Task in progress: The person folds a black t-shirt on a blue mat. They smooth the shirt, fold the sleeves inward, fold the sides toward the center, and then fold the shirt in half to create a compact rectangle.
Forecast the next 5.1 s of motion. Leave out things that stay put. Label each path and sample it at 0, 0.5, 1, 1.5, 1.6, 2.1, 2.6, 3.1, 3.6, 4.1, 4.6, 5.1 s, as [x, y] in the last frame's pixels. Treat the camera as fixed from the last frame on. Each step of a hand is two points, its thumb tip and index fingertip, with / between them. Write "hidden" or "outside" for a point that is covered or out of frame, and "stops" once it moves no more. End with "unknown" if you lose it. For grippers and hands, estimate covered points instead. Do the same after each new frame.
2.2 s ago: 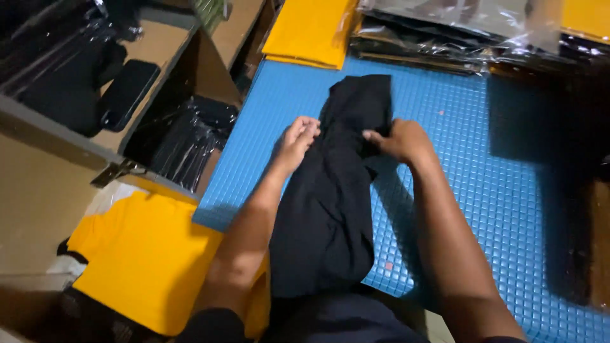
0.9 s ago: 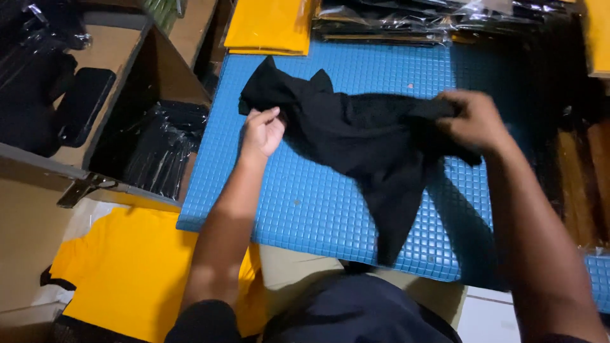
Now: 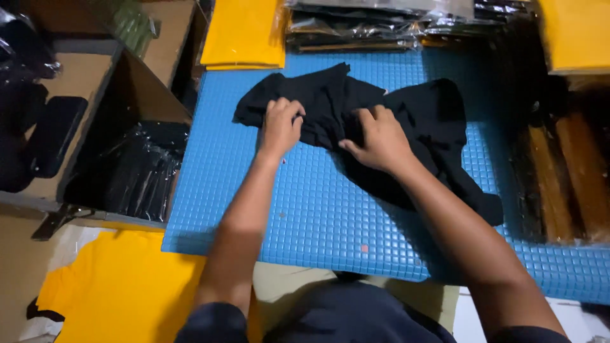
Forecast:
black t-shirt: [391, 133] [390, 137] [390, 137] [392, 135] [393, 134] [364, 153] [353, 173] [347, 180] [332, 171] [317, 161] [329, 153] [346, 169]
left hand: [299, 121]/[303, 117] [300, 134]/[297, 138] [294, 139]/[287, 148] [297, 138]/[288, 144] [294, 135]/[291, 139] [218, 122]/[241, 134] [242, 168]/[246, 145] [245, 190]/[228, 182] [220, 198]/[219, 187] [196, 193]/[189, 183] [291, 205]/[284, 180] [301, 214]/[288, 182]
right hand: [344, 145]/[360, 119] [340, 95]/[344, 94] [349, 87]/[353, 93] [343, 91]/[349, 90] [332, 94]/[339, 92] [314, 208]/[314, 205] [359, 92]/[355, 85] [302, 94]/[299, 84] [289, 101]/[285, 95] [263, 78]/[247, 48] [395, 191]/[413, 161] [514, 207]/[528, 219]

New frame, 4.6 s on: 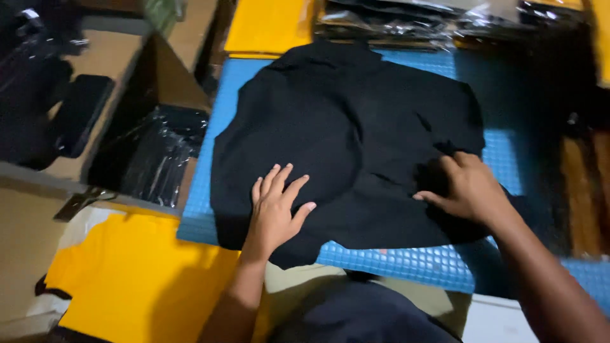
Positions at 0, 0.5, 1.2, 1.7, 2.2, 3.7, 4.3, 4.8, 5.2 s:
black t-shirt: [353, 152] [369, 170] [355, 183] [362, 178] [358, 183] [354, 178] [351, 173] [330, 164] [326, 161]
left hand: [311, 204]/[305, 178] [320, 213]/[309, 179] [289, 114]/[283, 95] [278, 105]/[258, 89] [276, 95]/[255, 73] [292, 97]/[304, 78] [254, 83]/[252, 81] [239, 66]/[240, 66] [229, 95]/[223, 95]
right hand: [418, 196]/[439, 167] [540, 221]/[552, 234] [446, 158]/[445, 128] [495, 78]/[508, 75] [385, 94]/[396, 87] [321, 89]/[323, 80] [340, 40]/[337, 29] [290, 9]/outside [286, 17]/[285, 14]

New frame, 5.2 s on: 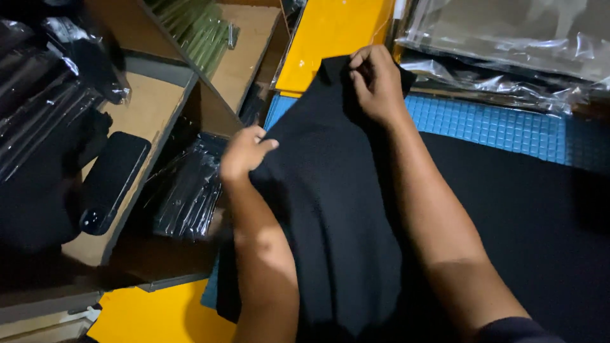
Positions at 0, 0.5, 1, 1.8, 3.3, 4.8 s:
black t-shirt: [381, 243] [407, 253] [425, 254] [439, 260] [431, 251] [426, 249]
left hand: [276, 142]/[269, 138] [271, 137]/[268, 137] [325, 118]/[311, 104] [414, 191]/[396, 152] [252, 230]/[244, 225] [324, 182]/[309, 149]
right hand: [356, 70]/[356, 68] [381, 101]/[383, 88] [592, 191]/outside [525, 209]/[541, 166] [574, 195]/[600, 161] [504, 187]/[522, 150]

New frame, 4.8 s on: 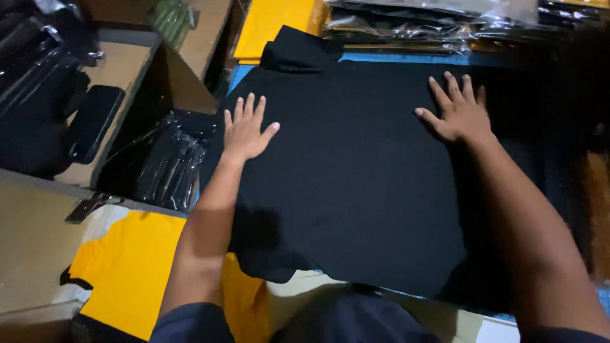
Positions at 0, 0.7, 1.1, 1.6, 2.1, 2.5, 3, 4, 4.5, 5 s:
black t-shirt: [367, 171] [374, 162] [374, 165] [368, 164] [369, 169] [373, 173] [379, 169] [371, 169] [360, 170] [361, 168]
left hand: [277, 123]/[263, 99] [285, 169]/[269, 140] [337, 224]/[327, 183] [288, 216]/[268, 181] [289, 219]/[271, 191] [271, 178]/[244, 151] [237, 128]/[227, 105] [248, 205]/[229, 183] [202, 224]/[208, 257] [220, 258]/[221, 261]
right hand: [419, 110]/[432, 81] [474, 186]/[501, 149] [409, 246]/[431, 199] [475, 260]/[506, 215] [473, 259]/[505, 214] [475, 260]/[507, 215] [475, 257]/[509, 215] [479, 255]/[509, 213] [377, 228]/[369, 182] [231, 210]/[216, 182]

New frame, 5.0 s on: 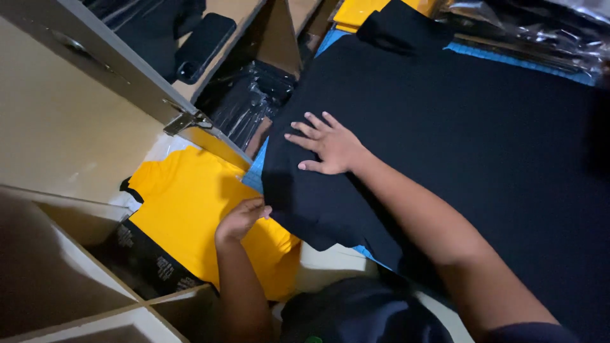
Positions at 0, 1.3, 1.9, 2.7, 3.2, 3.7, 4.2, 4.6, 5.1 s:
left hand: [269, 211]/[269, 215] [292, 255]/[304, 230] [290, 263]/[305, 232] [328, 179]/[308, 146] [332, 175]/[308, 137] [341, 172]/[309, 132] [376, 123]/[367, 89] [373, 118]/[357, 88] [423, 103]/[419, 71]
right hand: [299, 169]/[290, 139] [352, 238]/[341, 188] [355, 268]/[329, 200] [345, 252]/[331, 203] [376, 177]/[368, 150] [405, 120]/[411, 89] [514, 124]/[530, 96] [579, 124]/outside [495, 155]/[543, 119]

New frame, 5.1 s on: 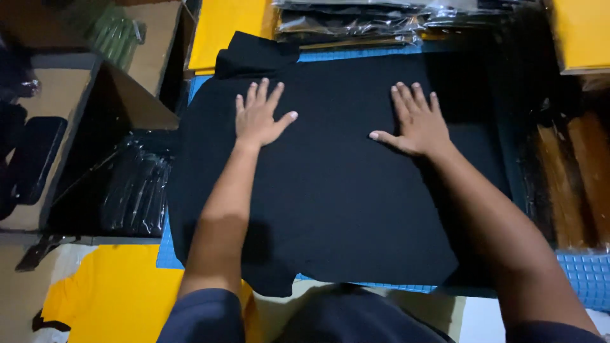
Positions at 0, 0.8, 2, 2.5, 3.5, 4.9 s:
black t-shirt: [338, 171] [340, 166] [340, 175] [339, 171] [341, 139] [335, 137]
left hand: [296, 113]/[281, 86] [259, 185]/[239, 156] [250, 285]/[247, 269] [206, 268]/[218, 247] [269, 114]/[264, 106] [313, 159]/[309, 146]
right hand: [372, 136]/[394, 91] [435, 204]/[458, 158] [447, 295]/[421, 258] [447, 288]/[424, 257] [464, 146]/[480, 126] [433, 161]/[448, 126]

